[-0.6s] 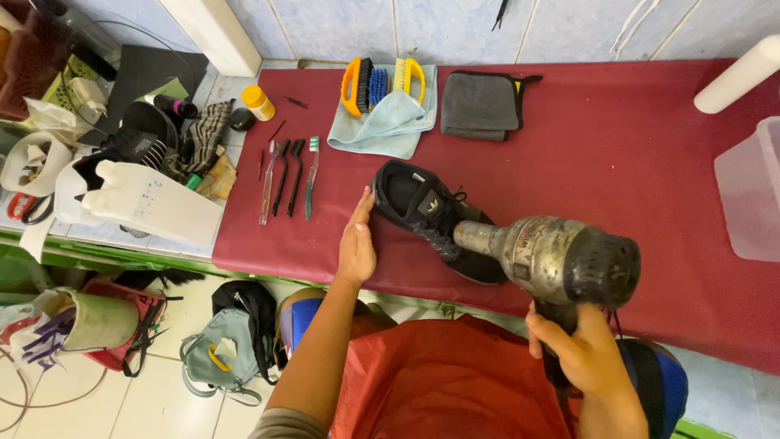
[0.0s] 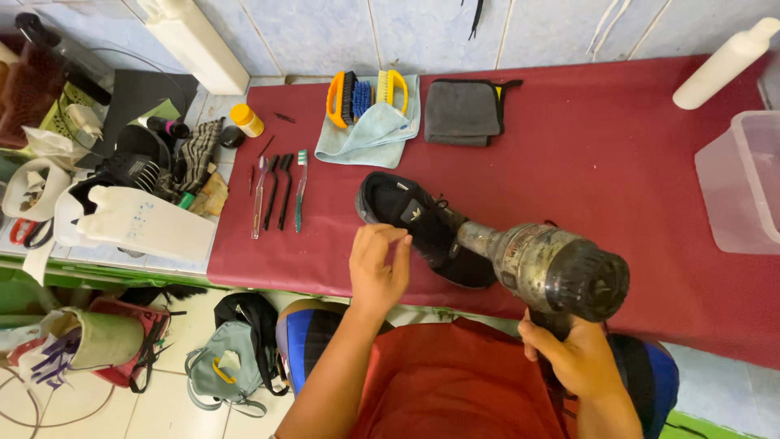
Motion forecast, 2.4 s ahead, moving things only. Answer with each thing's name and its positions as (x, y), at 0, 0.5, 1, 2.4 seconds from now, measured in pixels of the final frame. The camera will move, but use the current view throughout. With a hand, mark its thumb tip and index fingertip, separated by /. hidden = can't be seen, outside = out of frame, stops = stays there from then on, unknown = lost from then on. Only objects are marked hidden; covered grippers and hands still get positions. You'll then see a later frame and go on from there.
worn heat gun with black handle: (551, 271) (593, 209) (569, 192) (564, 190)
left hand: (404, 236)/(404, 236) (426, 225)/(418, 203) (412, 226)/(405, 219) (405, 231)/(407, 236)
right hand: (522, 319)/(526, 339) (573, 249)/(588, 247) (554, 231)/(590, 221) (444, 196)/(441, 200)

